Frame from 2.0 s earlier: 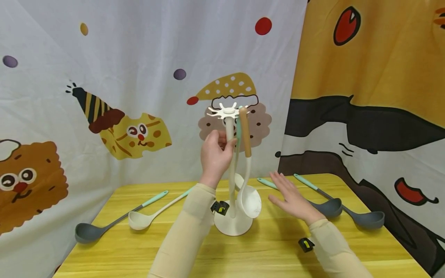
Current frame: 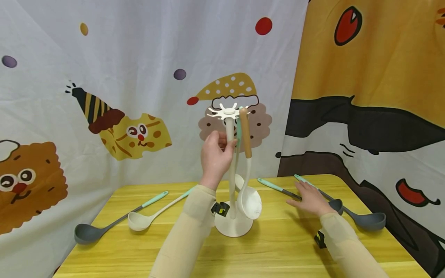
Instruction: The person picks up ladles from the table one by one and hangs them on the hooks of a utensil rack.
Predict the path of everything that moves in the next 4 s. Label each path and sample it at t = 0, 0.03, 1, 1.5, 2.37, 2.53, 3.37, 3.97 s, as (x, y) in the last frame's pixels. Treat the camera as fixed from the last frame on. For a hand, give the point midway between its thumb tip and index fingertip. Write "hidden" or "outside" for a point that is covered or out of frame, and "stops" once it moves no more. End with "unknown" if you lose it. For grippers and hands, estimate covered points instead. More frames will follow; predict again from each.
right hand: (293, 193) (293, 193) (299, 198) (300, 197) (301, 201) stops

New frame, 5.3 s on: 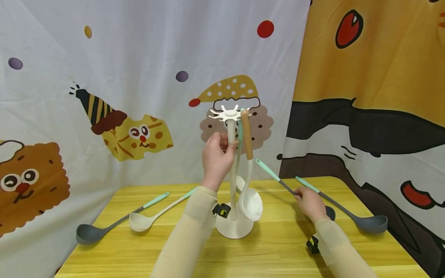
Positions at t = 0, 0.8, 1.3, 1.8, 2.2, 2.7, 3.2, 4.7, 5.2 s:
grey ladle with mint handle: (296, 194) (292, 187) (291, 177) (289, 170) (286, 167) (282, 167) (272, 170) (250, 177) (248, 178)
right hand: (297, 197) (294, 189) (294, 180) (291, 176) (289, 175) (283, 176) (273, 180) (251, 189) (249, 190)

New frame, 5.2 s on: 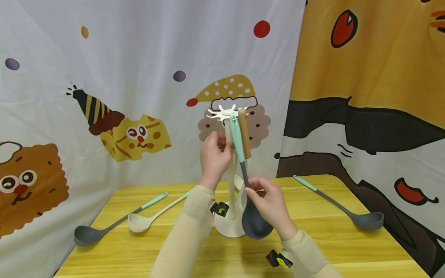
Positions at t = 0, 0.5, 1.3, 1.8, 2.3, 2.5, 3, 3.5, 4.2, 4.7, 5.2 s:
grey ladle with mint handle: (245, 176) (242, 176) (244, 156) stops
right hand: (247, 189) (246, 190) (255, 191) (267, 187) (282, 185) (289, 184) (304, 184) (311, 187) (313, 189) (318, 191) (324, 195)

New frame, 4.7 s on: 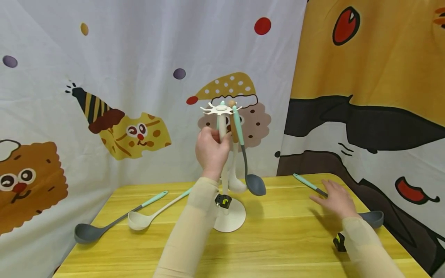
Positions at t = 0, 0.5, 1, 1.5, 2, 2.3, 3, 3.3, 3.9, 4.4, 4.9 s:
grey ladle with mint handle: (339, 203) (339, 203) (339, 203) (339, 203) (337, 203) (337, 203) (337, 204) (336, 206) (335, 208) (331, 206) (325, 203)
right hand: (319, 190) (324, 194) (330, 199) (334, 203) (334, 206) (336, 207) (339, 207) (340, 206) (337, 209) (332, 208) (325, 203)

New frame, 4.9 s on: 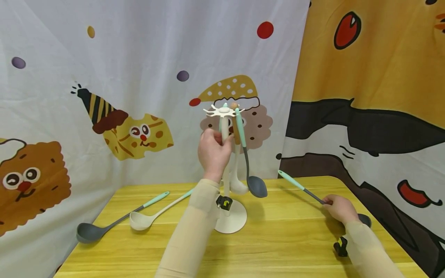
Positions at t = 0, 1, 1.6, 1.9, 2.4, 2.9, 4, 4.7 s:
grey ladle with mint handle: (326, 204) (313, 189) (304, 175) (298, 170) (287, 165) (275, 163) (256, 166) (251, 169)
right hand: (326, 205) (315, 192) (306, 178) (300, 175) (288, 172) (276, 172) (259, 176) (253, 180)

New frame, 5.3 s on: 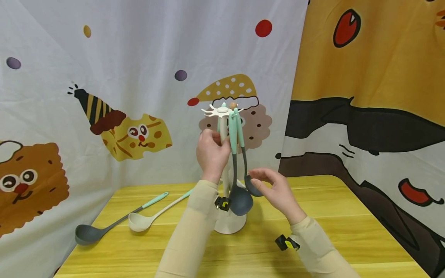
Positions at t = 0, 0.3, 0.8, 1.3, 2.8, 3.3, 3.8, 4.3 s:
right hand: (252, 177) (253, 172) (253, 156) (250, 133) (234, 109) stops

